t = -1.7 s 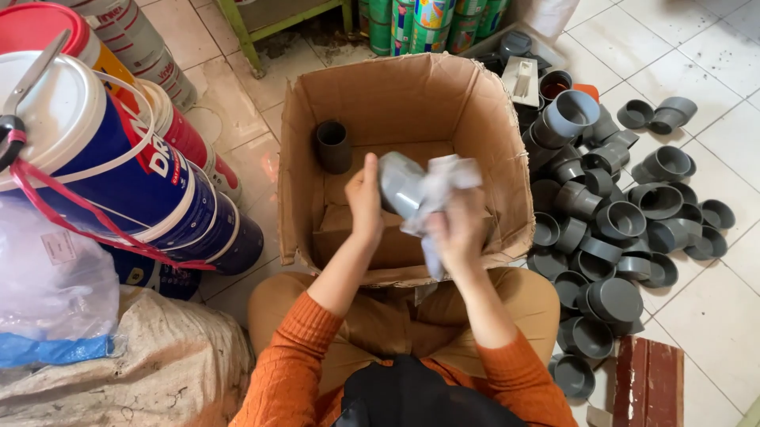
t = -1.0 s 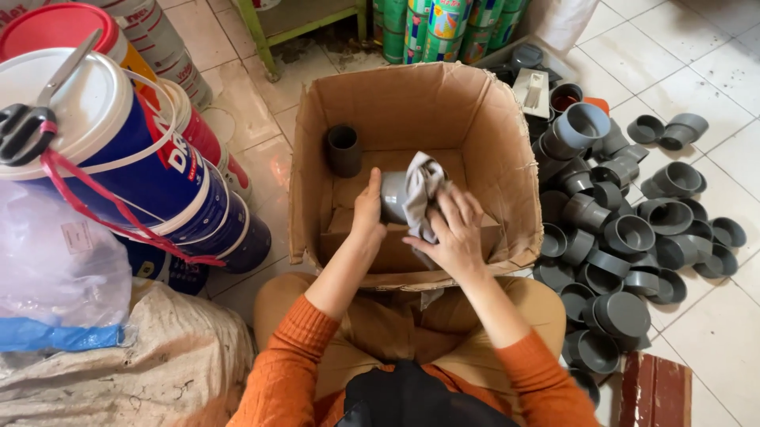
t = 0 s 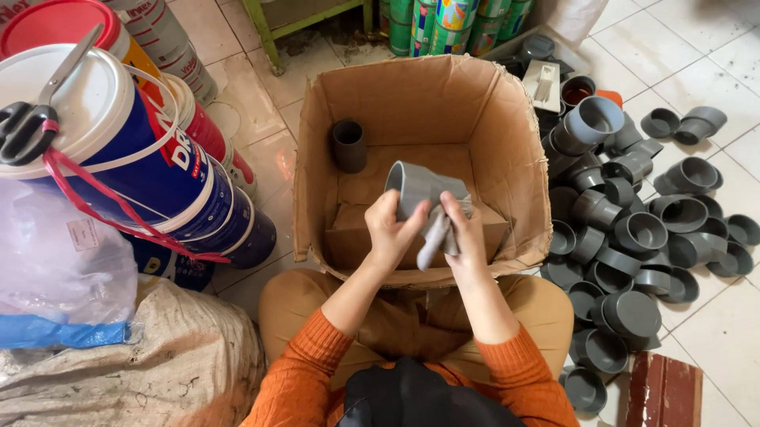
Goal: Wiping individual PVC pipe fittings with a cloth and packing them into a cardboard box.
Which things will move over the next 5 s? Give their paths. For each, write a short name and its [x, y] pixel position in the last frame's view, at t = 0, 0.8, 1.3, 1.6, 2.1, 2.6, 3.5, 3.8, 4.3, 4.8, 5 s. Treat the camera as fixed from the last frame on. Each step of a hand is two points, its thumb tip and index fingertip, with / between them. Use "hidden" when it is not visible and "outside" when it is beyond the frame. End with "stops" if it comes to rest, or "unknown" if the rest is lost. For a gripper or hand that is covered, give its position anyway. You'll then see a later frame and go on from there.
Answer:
light grey wiping cloth: [437, 234] [428, 248] [467, 245] [456, 243] [523, 203] [470, 186] [424, 236] [437, 261] [438, 224] [464, 216] [461, 216]
grey PVC reducer fitting: [424, 190] [433, 206] [432, 211] [443, 207] [403, 175] [419, 202] [428, 185] [427, 198] [418, 189] [354, 110] [346, 109]
left hand: [425, 203]/[406, 212] [431, 183]/[421, 187] [433, 243]/[406, 233] [421, 240]/[423, 175] [415, 218]/[393, 154] [433, 227]/[410, 178] [411, 208]/[401, 181] [419, 223]/[403, 162] [405, 176]/[394, 178] [371, 120]/[330, 90] [364, 115]/[325, 93]
right hand: [441, 192]/[443, 213] [411, 244]/[430, 233] [482, 180]/[452, 204] [448, 220]/[455, 223] [535, 196]/[534, 194] [472, 183]/[477, 179] [417, 233]/[425, 229] [436, 228]/[437, 215] [438, 227]/[437, 221] [469, 241]/[472, 223] [472, 241]/[471, 225]

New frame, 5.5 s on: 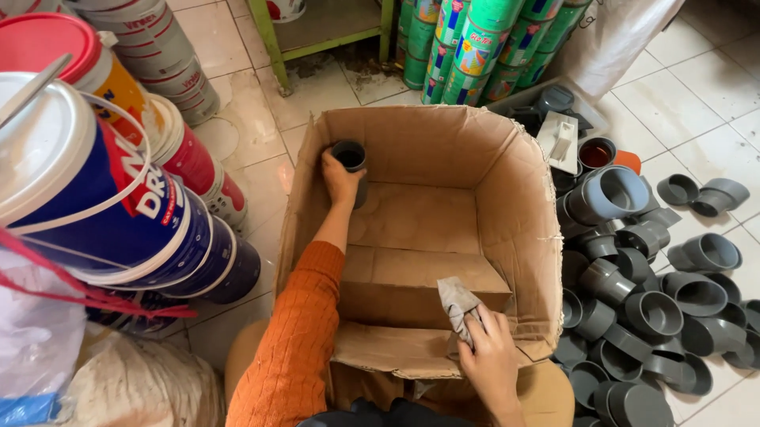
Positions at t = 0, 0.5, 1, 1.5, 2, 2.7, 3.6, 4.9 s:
light grey wiping cloth: [458, 306] [457, 308] [530, 336] [592, 363] [613, 363] [506, 313] [446, 316] [458, 326]
grey PVC reducer with narrow neck: [613, 193] [613, 193] [613, 193] [608, 183] [638, 192] [477, 302] [430, 270] [431, 312]
left hand: [365, 170]/[330, 151] [362, 178]/[330, 156] [508, 198]/[529, 186] [593, 198]/[602, 196] [613, 216]/[617, 204] [482, 346]/[463, 329] [393, 256]/[425, 263] [447, 340]/[435, 294]
right hand: [469, 336]/[468, 319] [466, 334]/[465, 315] [537, 350]/[538, 340] [620, 374]/[604, 361] [642, 377]/[628, 364] [512, 284]/[513, 266] [433, 323]/[454, 300] [460, 303]/[459, 279]

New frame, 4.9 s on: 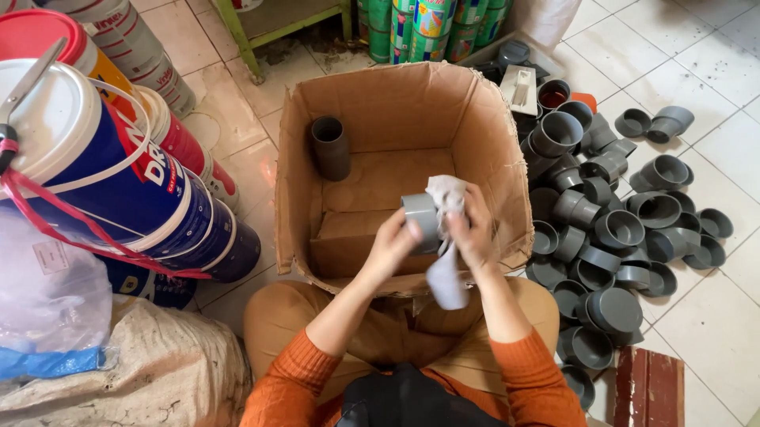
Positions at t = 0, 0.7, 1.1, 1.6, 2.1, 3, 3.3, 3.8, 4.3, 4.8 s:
light grey wiping cloth: [446, 231] [481, 241] [444, 233] [449, 232] [458, 226] [459, 241] [463, 227] [461, 233] [426, 259] [451, 207]
grey PVC reducer with narrow neck: [422, 221] [412, 219] [412, 232] [425, 221] [424, 217] [417, 203] [439, 229] [417, 223] [411, 221] [400, 214]
left hand: [437, 233]/[423, 206] [405, 218]/[403, 231] [398, 199]/[405, 209] [416, 217]/[416, 228] [412, 209]/[410, 206] [430, 245]/[418, 232] [428, 251]/[424, 234] [427, 242]/[403, 193] [407, 215]/[400, 209] [382, 193]/[398, 203]
right hand: [445, 209]/[442, 192] [444, 221]/[441, 212] [425, 272]/[434, 240] [427, 246]/[435, 237] [423, 240]/[439, 216] [477, 216]/[467, 209] [474, 196]/[462, 195] [467, 195]/[471, 190] [395, 256]/[415, 232] [414, 238]/[415, 243]

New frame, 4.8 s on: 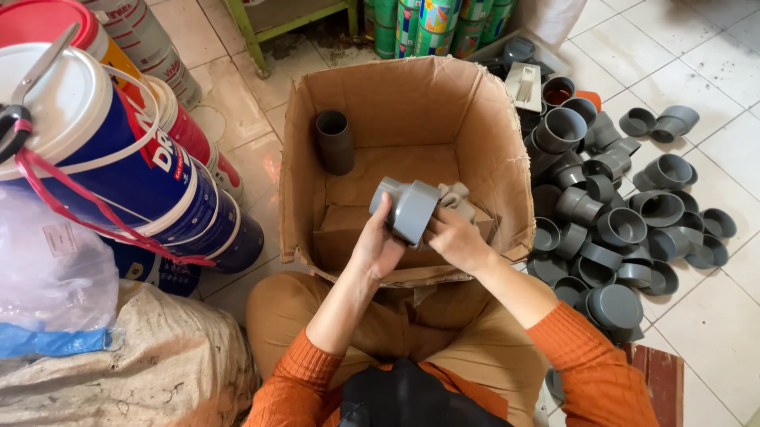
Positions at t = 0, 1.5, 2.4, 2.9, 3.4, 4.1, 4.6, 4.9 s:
light grey wiping cloth: [455, 202] [463, 186] [512, 227] [516, 223] [514, 239] [534, 256] [526, 177] [471, 207]
grey PVC reducer with narrow neck: [405, 208] [391, 196] [439, 164] [459, 174] stops
grey PVC reducer fitting: [559, 130] [559, 130] [559, 130] [559, 130] [559, 130] [573, 114] [482, 159] [442, 193]
left hand: [387, 186]/[402, 197] [381, 183]/[375, 191] [443, 174]/[430, 149] [457, 185]/[450, 160] [541, 123]/[559, 108] [560, 123]/[563, 126] [500, 187]/[491, 186] [466, 222]/[436, 223]
right hand: [418, 232]/[419, 237] [473, 203]/[471, 199] [498, 231]/[521, 215] [500, 228]/[523, 211] [493, 243]/[527, 229] [520, 269]/[556, 258] [506, 186]/[530, 173] [479, 176]/[472, 176]

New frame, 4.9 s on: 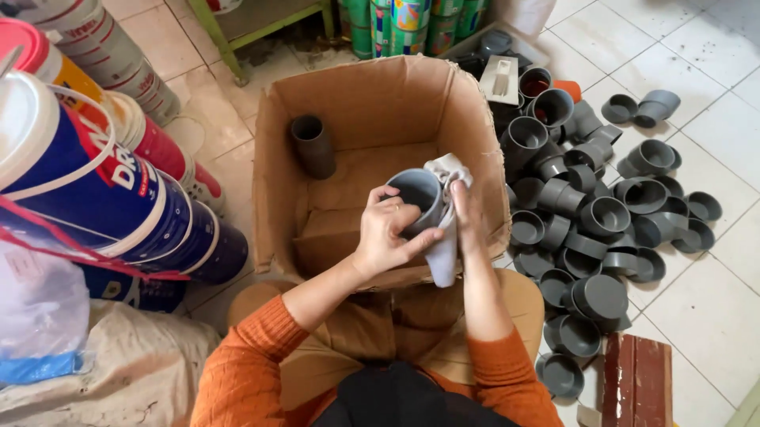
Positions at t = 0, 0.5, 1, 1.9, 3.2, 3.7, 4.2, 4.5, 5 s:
light grey wiping cloth: [446, 213] [467, 243] [443, 244] [405, 210] [460, 198] [403, 243] [396, 260] [410, 248] [397, 205]
grey PVC reducer fitting: [416, 202] [420, 239] [408, 203] [381, 203] [377, 212] [382, 213] [385, 204] [379, 211] [362, 213]
left hand: [436, 233]/[407, 234] [403, 197]/[402, 205] [372, 205]/[394, 204] [381, 232]/[391, 225] [351, 198]/[363, 198] [354, 187]/[365, 192] [394, 234]/[369, 215] [383, 247]/[366, 240] [362, 247]/[362, 230]
right hand: [451, 183]/[447, 182] [438, 249]/[425, 251] [434, 243]/[455, 221] [434, 217]/[436, 207] [445, 188]/[463, 177] [377, 244]/[396, 231] [399, 196]/[391, 212] [435, 185]/[416, 192] [430, 210]/[427, 180]

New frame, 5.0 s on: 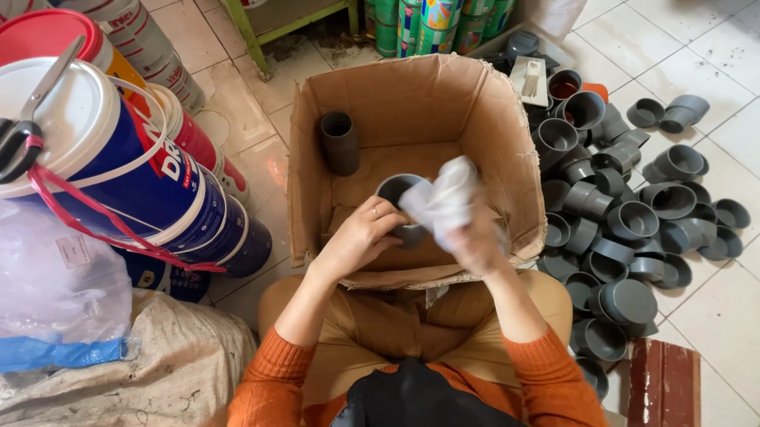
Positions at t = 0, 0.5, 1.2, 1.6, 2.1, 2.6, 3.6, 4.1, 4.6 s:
light grey wiping cloth: [443, 199] [442, 219] [427, 261] [421, 260] [414, 259] [456, 199] [417, 199] [452, 253] [460, 233]
grey PVC reducer fitting: [401, 208] [416, 195] [419, 204] [416, 198] [416, 194] [394, 193] [417, 237] [430, 219] [328, 105]
left hand: [399, 242]/[401, 224] [412, 229]/[378, 177] [411, 212]/[399, 190] [410, 209]/[389, 186] [433, 224]/[417, 193] [397, 185]/[399, 198] [435, 270]/[403, 206] [438, 261]/[414, 191] [358, 126]/[304, 106]
right hand: [479, 205]/[473, 175] [443, 202]/[444, 200] [430, 228]/[424, 218] [413, 211]/[411, 195] [415, 209]/[420, 196] [422, 200]/[428, 203] [429, 204]/[430, 201] [442, 195]/[434, 193] [464, 235]/[457, 218]

